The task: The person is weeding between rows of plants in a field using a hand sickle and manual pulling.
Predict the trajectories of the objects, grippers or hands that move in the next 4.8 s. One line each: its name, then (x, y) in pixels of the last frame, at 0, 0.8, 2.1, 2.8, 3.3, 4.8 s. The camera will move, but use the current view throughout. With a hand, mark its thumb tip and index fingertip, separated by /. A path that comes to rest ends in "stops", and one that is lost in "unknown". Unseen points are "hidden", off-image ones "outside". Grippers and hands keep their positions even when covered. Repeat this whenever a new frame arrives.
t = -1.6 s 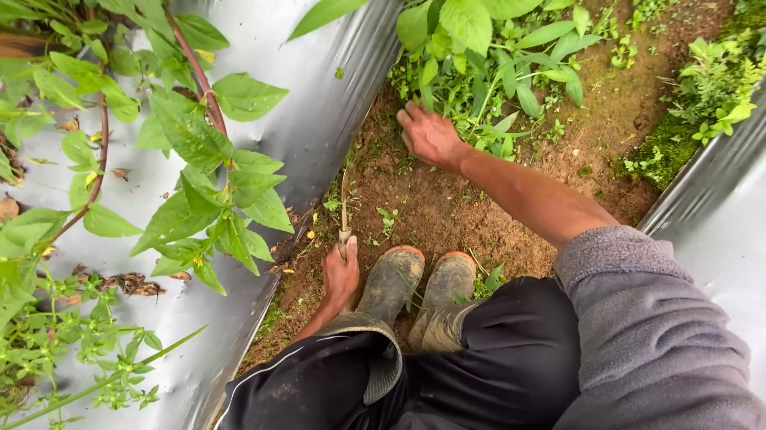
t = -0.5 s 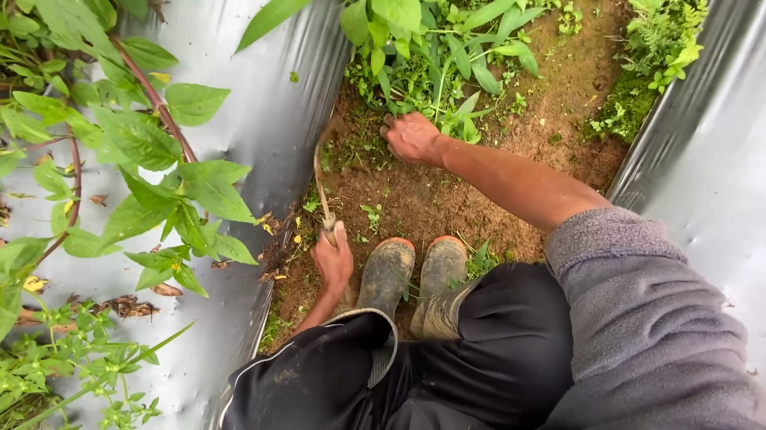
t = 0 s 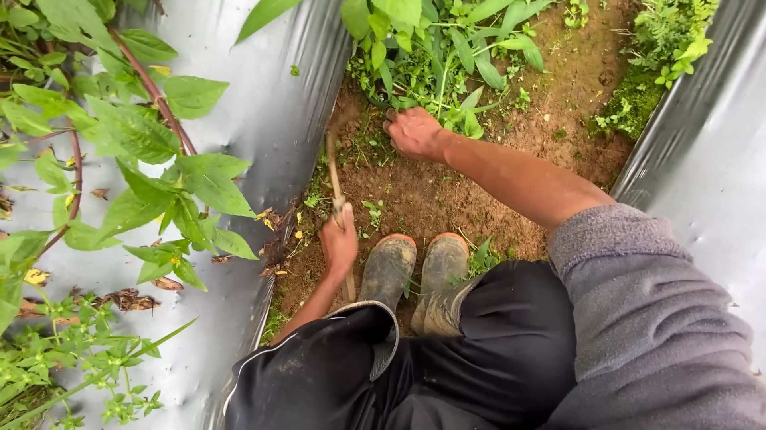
hand sickle with wooden handle: (337, 196) (339, 200) (335, 209) (327, 208) (330, 215) (340, 181)
left hand: (347, 212)/(352, 231) (351, 217)/(355, 231) (346, 226)/(349, 242) (340, 227)/(339, 243) (340, 235)/(341, 247) (352, 207)/(347, 206)
right hand: (401, 144)/(404, 137) (399, 149)/(406, 148) (385, 162)/(381, 155) (365, 168)/(364, 161) (400, 122)/(378, 133) (392, 130)/(390, 122)

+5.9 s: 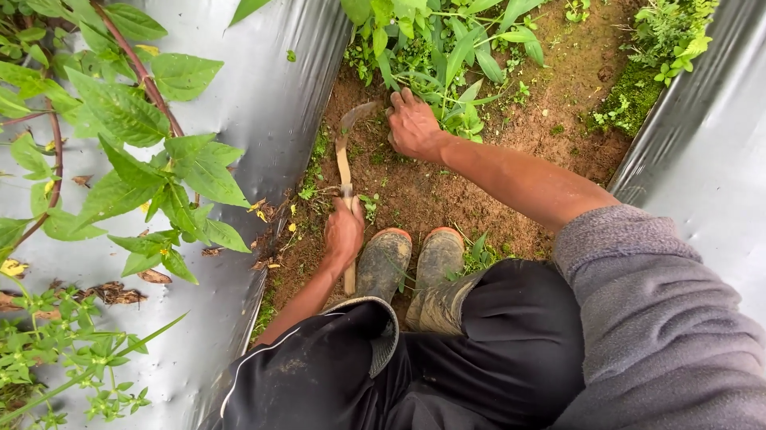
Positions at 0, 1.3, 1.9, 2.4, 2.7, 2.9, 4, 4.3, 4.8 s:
hand sickle with wooden handle: (346, 179) (348, 174) (345, 169) (334, 199) (331, 213) (327, 199) (326, 194) (331, 187) (329, 208)
left hand: (356, 203)/(352, 209) (358, 202)/(355, 208) (360, 199)/(354, 207) (347, 224)/(338, 225) (346, 238)/(332, 240) (343, 222)/(332, 224) (342, 222)/(330, 221) (352, 217)/(337, 218) (346, 234)/(334, 236)
right hand: (391, 132)/(397, 118) (410, 156)/(410, 132) (412, 168)/(408, 150) (405, 168)/(384, 159) (397, 170)/(383, 160) (388, 165)/(368, 155) (378, 136)/(386, 133) (375, 130)/(382, 127) (397, 146)/(405, 134)

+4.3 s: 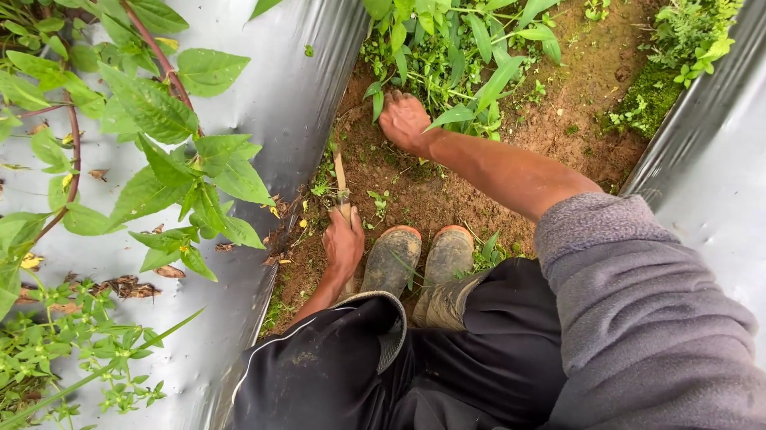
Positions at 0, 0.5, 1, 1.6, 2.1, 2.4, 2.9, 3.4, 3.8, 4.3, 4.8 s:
hand sickle with wooden handle: (341, 185) (338, 205) (371, 180) (376, 169) (383, 168) (382, 151) (395, 175) (386, 166) (396, 184) (377, 169) (395, 175)
small clump of leafy weeds: hidden hidden hidden (447, 143) (447, 143) (447, 143) (447, 143) (447, 143) (452, 157) (449, 162) (449, 166)
left hand: (362, 216)/(347, 216) (355, 232)/(343, 234) (377, 207)/(368, 211) (389, 196)/(376, 201) (390, 197)/(377, 202) (389, 183)/(382, 188) (398, 200)/(386, 203) (389, 193)/(378, 193) (393, 211)/(380, 213) (388, 200)/(379, 202) (383, 195)/(375, 198)
right hand: (388, 129)/(394, 126) (410, 146)/(419, 134) (427, 156)/(444, 119) (461, 121)/(456, 127) (460, 123)/(458, 122) (463, 129)/(462, 124) (462, 130)/(461, 127) (460, 164)/(464, 160) (470, 153)/(467, 149) (466, 180)/(468, 154) (448, 201)/(460, 174)

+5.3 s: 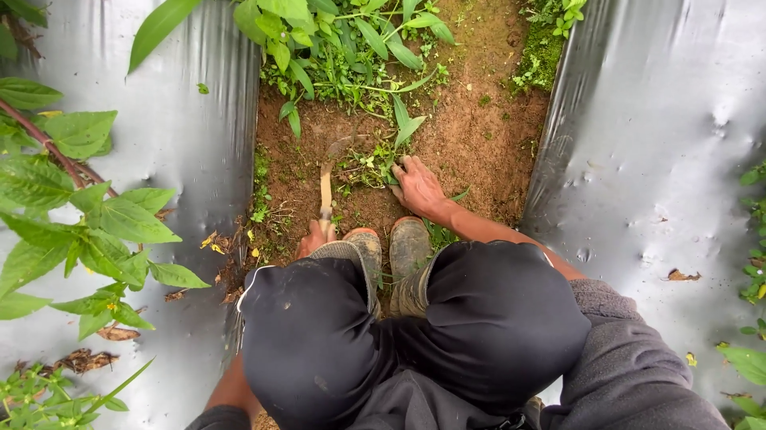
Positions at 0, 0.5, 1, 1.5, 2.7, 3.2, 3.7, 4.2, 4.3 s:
hand sickle with wooden handle: (326, 201) (324, 203) (309, 201) (284, 169) (349, 162) (352, 209) (348, 187) (350, 171) (361, 186)
small clump of leafy weeds: (372, 167) (371, 167) (361, 172) (362, 186) hidden hidden hidden hidden hidden
left hand: (331, 226)/(319, 230) (335, 225)/(316, 224) (328, 225)/(318, 235) (283, 210)/(283, 218) (365, 187)/(362, 196) (362, 226)/(349, 234) (364, 207)/(351, 216) (363, 197)/(346, 200) (370, 206)/(352, 210)
right hand: (395, 192)/(395, 172) (395, 188)/(399, 164) (370, 178)/(366, 138) (375, 185)/(358, 170) (400, 192)/(400, 167) (392, 187)/(400, 157) (397, 189)/(407, 156) stops

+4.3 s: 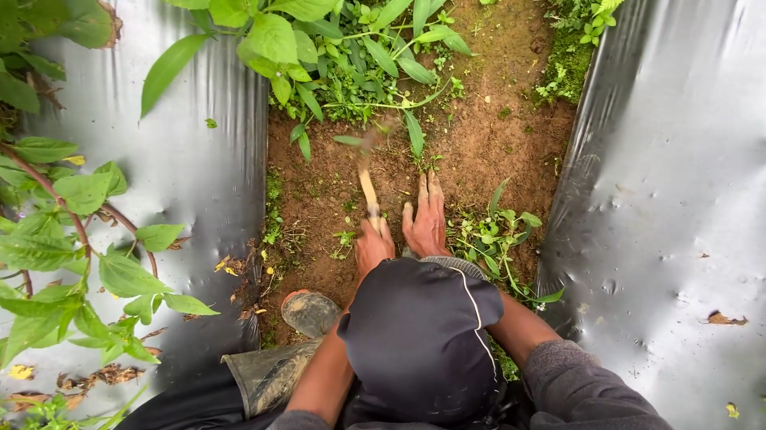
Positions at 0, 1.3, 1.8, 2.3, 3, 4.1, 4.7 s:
hand sickle with wooden handle: (371, 198) (355, 200) (354, 203) (380, 216) (359, 207) (375, 194) (380, 162)
left hand: (380, 219)/(363, 221) (368, 226)/(350, 226) (367, 227)/(351, 228) (384, 241)/(369, 241) (373, 236)/(359, 236) (383, 224)/(377, 225) (390, 191)/(378, 195)
right hand: (409, 204)/(421, 173) (387, 189)/(424, 151) (405, 170)/(407, 164) (441, 185)/(437, 182) (411, 169)/(416, 149) (397, 211)/(422, 180) (406, 208)/(415, 181)

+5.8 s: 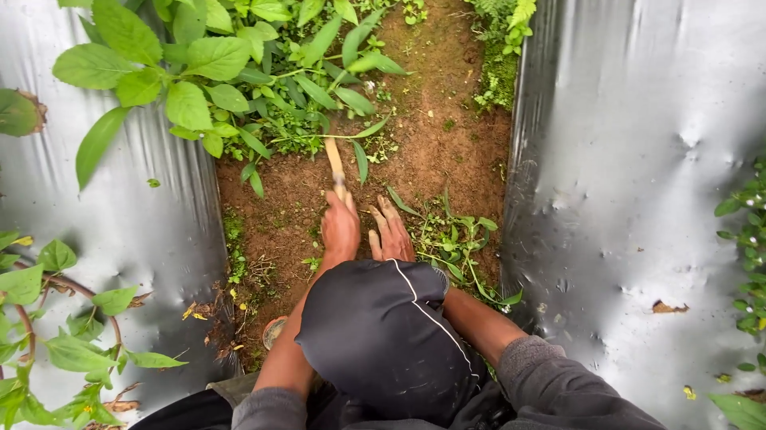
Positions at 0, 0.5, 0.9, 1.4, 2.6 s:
hand sickle with wooden handle: (337, 168) (340, 180) (343, 162) (373, 167) (310, 187)
left hand: (348, 198)/(341, 204) (348, 207)/(339, 209) (354, 197)/(345, 198) (366, 196)/(358, 197) (330, 214)/(317, 216)
right hand: (373, 231)/(370, 208) (373, 232)/(370, 208) (374, 235)/(371, 211) (374, 235)/(371, 211) (362, 168)/(365, 141)

